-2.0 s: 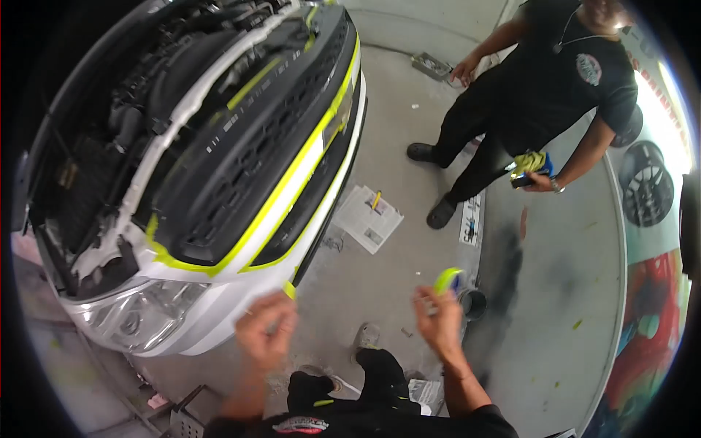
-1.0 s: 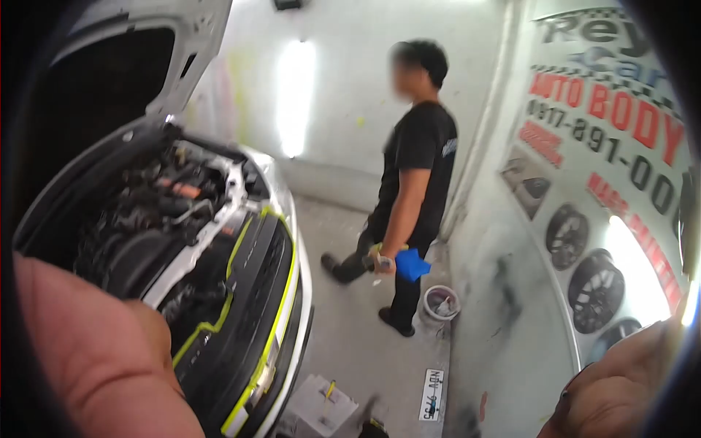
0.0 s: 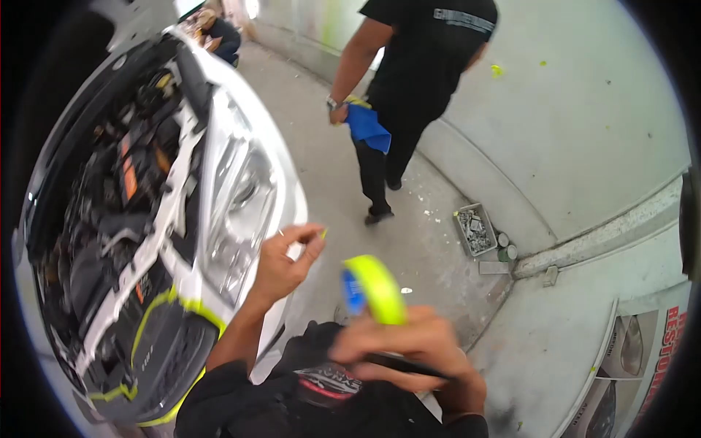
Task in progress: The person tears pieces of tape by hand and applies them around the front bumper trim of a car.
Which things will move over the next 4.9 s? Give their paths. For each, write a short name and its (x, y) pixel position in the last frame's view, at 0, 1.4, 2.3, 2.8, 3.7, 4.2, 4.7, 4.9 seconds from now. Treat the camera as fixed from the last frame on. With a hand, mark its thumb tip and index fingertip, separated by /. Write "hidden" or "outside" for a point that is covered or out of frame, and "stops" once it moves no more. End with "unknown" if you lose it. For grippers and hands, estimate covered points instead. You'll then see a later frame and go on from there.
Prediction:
roll of yellow-green masking tape: (372, 289) (344, 41) (278, 26) (284, 26) (319, 53) hidden hidden hidden
black-framed glasses: (403, 366) (323, 49) (267, 32) (277, 30) (307, 57) (276, 51) (273, 46) (280, 44)
left hand: (319, 249)/(318, 233) (282, 60)/(282, 61) (220, 51)/(216, 55) (274, 70)/(274, 73) (267, 52)/(266, 57) (241, 63)/(241, 69) outside outside
right hand: (347, 375)/(338, 352) (336, 46)/(338, 47) (276, 28)/(276, 29) (282, 28)/(282, 29) (312, 54)/(314, 55) (282, 48)/(284, 50) (276, 42)/(279, 43) (280, 40)/(282, 41)

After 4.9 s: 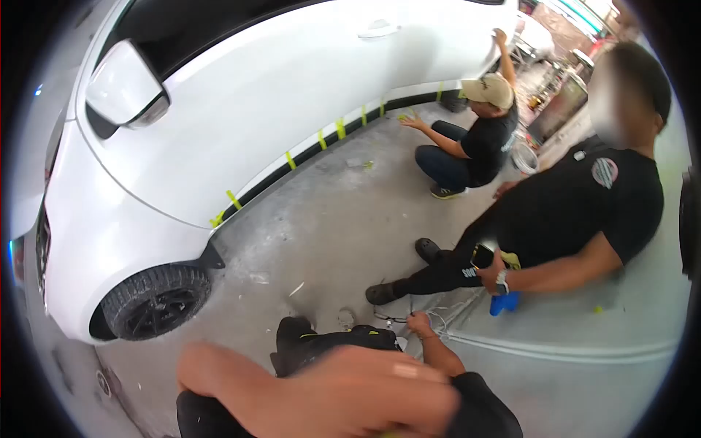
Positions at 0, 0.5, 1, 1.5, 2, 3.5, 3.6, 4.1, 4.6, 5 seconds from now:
roll of yellow-green masking tape: hidden (398, 343) (368, 346) (404, 337) (412, 335) (409, 333) stops
black-framed glasses: (394, 315) (361, 331) (327, 341) (367, 329) (374, 328) (370, 329) stops
left hand: outside/(375, 429) (262, 369)/(257, 368) (241, 378)/(238, 377) (288, 359)/(285, 357) (286, 358)/(284, 358) (292, 366)/(289, 368) (292, 366)/(288, 368) (292, 369)/(288, 368) (283, 376)/(278, 374) (286, 381)/(284, 380)
right hand: (406, 315)/(408, 317) (377, 337)/(382, 339) (346, 346)/(352, 345) (383, 334)/(388, 334) stops

